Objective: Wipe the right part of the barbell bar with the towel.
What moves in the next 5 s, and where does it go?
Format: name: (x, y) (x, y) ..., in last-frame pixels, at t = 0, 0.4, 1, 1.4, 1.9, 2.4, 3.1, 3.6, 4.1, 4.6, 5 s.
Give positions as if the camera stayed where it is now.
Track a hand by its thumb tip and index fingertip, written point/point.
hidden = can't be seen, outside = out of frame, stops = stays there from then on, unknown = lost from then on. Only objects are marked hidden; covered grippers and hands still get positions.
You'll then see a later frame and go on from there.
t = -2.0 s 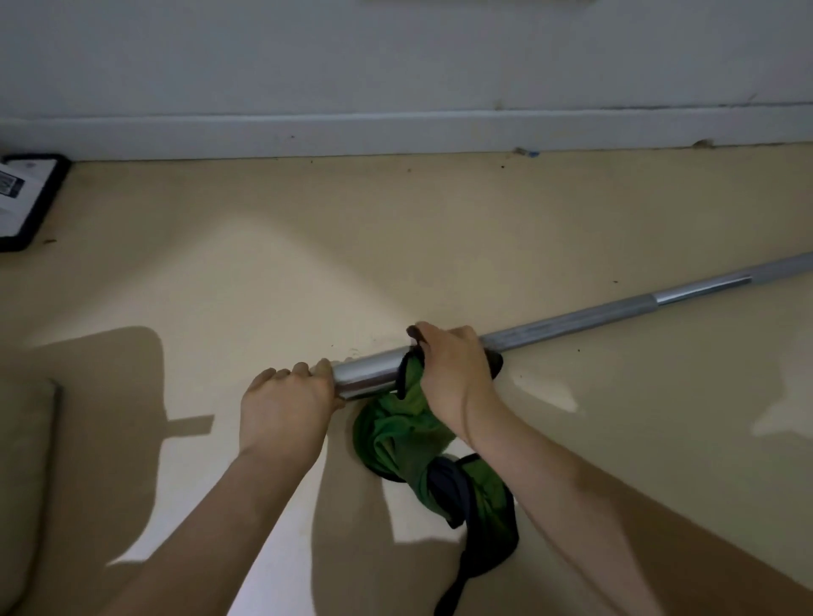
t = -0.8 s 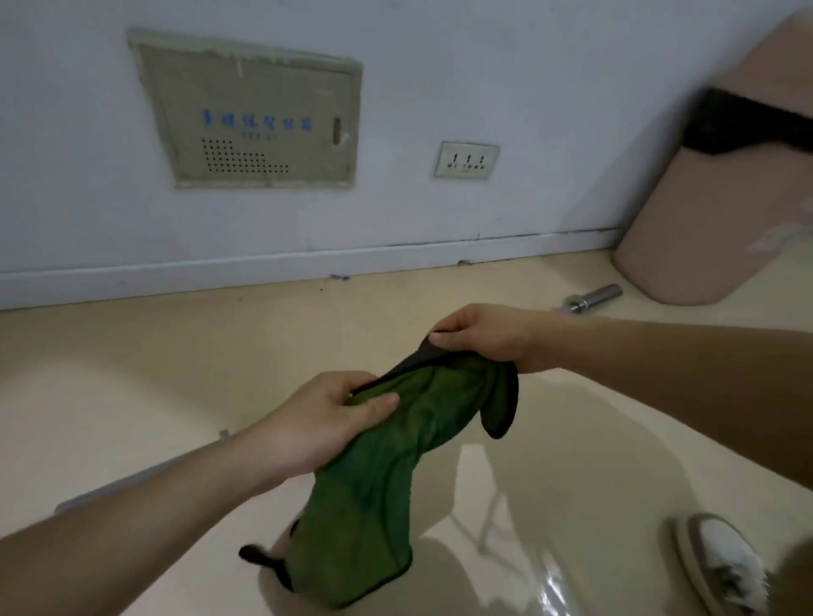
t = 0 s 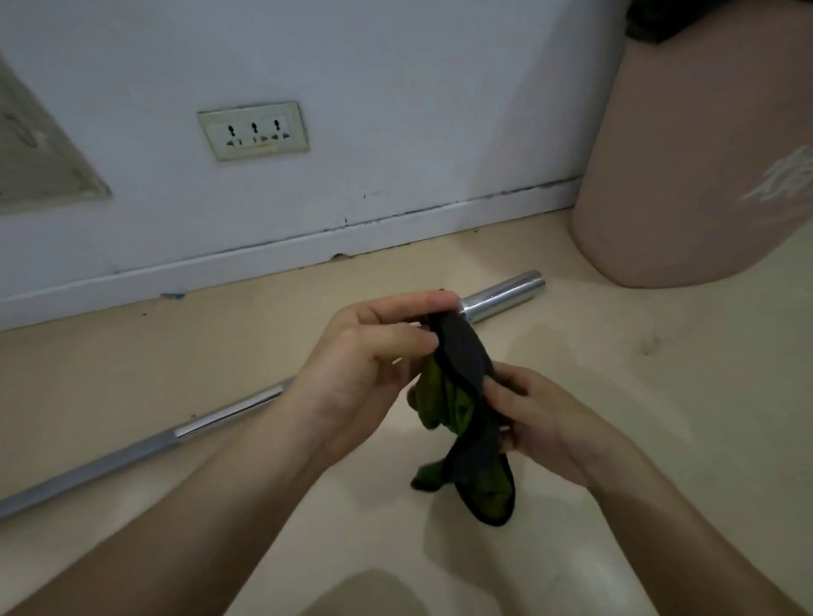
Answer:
green and dark gray towel: (462, 413) (512, 391) (524, 403) (596, 504) (540, 507) (573, 455) (559, 464) (570, 427) (562, 459) (561, 448) (577, 432)
steel barbell bar: (229, 413) (229, 413) (452, 325) (471, 428) (466, 404) (405, 398) (414, 393) stops
left hand: (448, 358)/(464, 310) (480, 392)/(499, 361) (435, 336)/(434, 330) (472, 437)/(465, 431) (454, 402)/(471, 390) (499, 395)/(492, 357) (501, 398)/(481, 378) (488, 407)/(481, 386) (502, 404)/(486, 385) (510, 393)/(487, 377) (499, 381)/(489, 371)
right hand: (465, 383)/(443, 381) (529, 356)/(542, 367) (547, 400)/(550, 387) (569, 480)/(571, 467) (538, 460)/(544, 422) (516, 388)/(519, 374) (593, 359)/(598, 356) (503, 370)/(510, 372) (530, 378)/(524, 368) (544, 388)/(530, 376) (501, 371)/(497, 362)

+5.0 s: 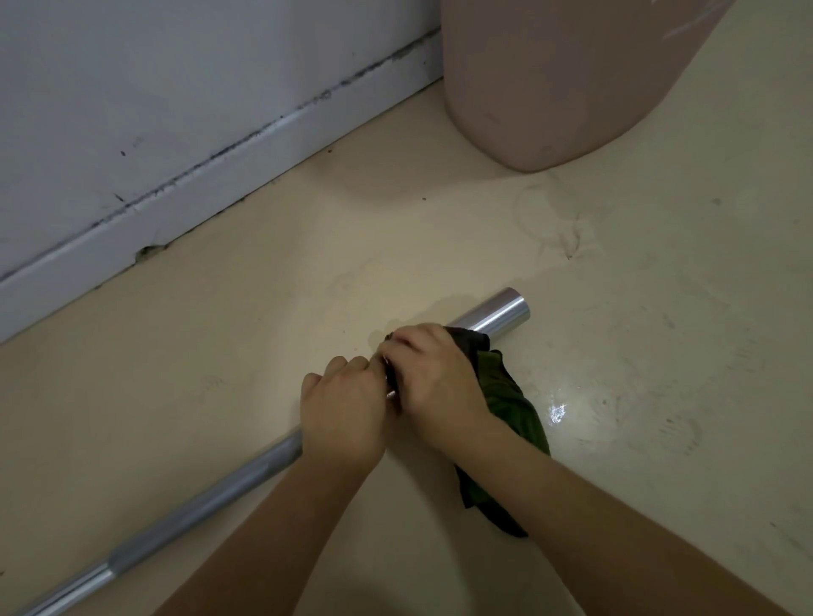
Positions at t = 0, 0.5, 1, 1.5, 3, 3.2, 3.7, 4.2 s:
green and dark gray towel: (508, 417) (503, 446) (483, 471) (482, 443) (451, 329) (443, 348) (461, 323) (356, 371)
steel barbell bar: (282, 455) (298, 458) (259, 446) (383, 324) (345, 264) (338, 273) (234, 371) (137, 418)
left hand: (397, 379)/(382, 366) (418, 410)/(392, 386) (397, 363)/(382, 334) (390, 345)/(367, 320) (337, 284)/(328, 262) (338, 283)/(328, 268) (345, 313)/(344, 307) (292, 319)/(289, 302)
right hand: (394, 365)/(387, 353) (464, 332)/(449, 328) (440, 334)/(429, 312) (434, 317)/(417, 294) (404, 203)/(398, 200) (360, 245)/(349, 235) (369, 316)/(357, 290) (340, 336)/(331, 321)

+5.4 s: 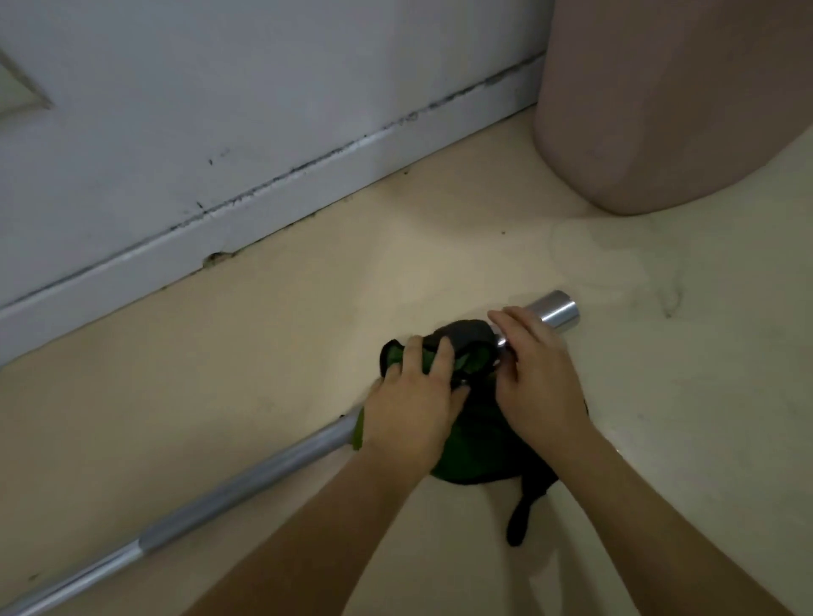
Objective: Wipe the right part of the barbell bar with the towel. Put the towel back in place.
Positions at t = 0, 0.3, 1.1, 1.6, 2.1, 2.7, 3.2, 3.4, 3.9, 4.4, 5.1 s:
green and dark gray towel: (473, 425) (495, 420) (530, 360) (529, 394) (532, 388) (492, 407) (504, 425) (516, 489) (173, 474) hidden hidden
steel barbell bar: (299, 455) (329, 433) (348, 426) (359, 422) (439, 337) (427, 317) outside stops
left hand: (463, 382)/(444, 335) (440, 448)/(458, 415) (487, 401)/(462, 359) (472, 393)/(462, 324) (425, 313)/(429, 306) (413, 327)/(413, 311) (505, 410)/(496, 413) (452, 403)/(483, 389) outside/(33, 427) unknown
right hand: (507, 357)/(496, 312) (513, 357)/(512, 321) (579, 329)/(548, 289) (493, 339)/(485, 309) (572, 315)/(560, 314) (485, 297)/(484, 243) (497, 316)/(472, 309) (452, 435)/(491, 323) (409, 274)/(376, 283) unknown

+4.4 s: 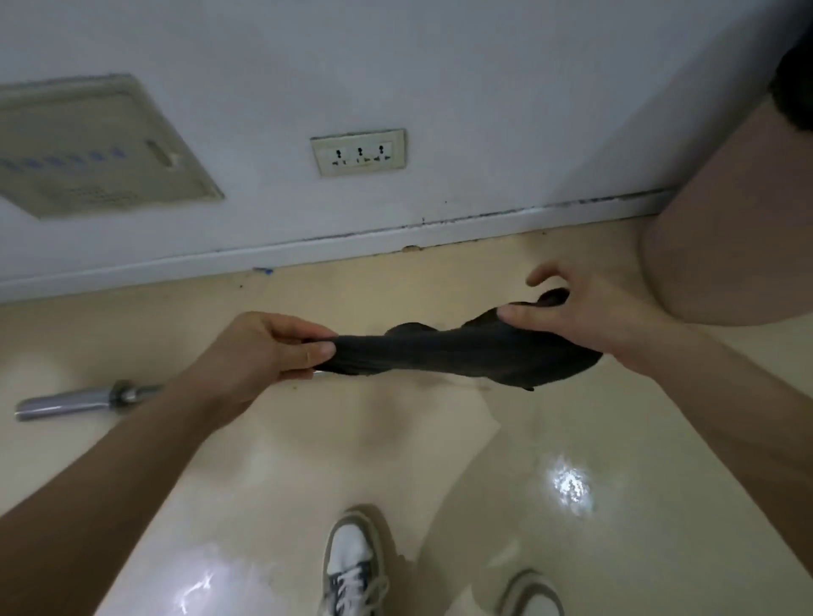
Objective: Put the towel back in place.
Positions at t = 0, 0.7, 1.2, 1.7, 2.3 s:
green and dark gray towel: (457, 349) hidden hidden hidden outside

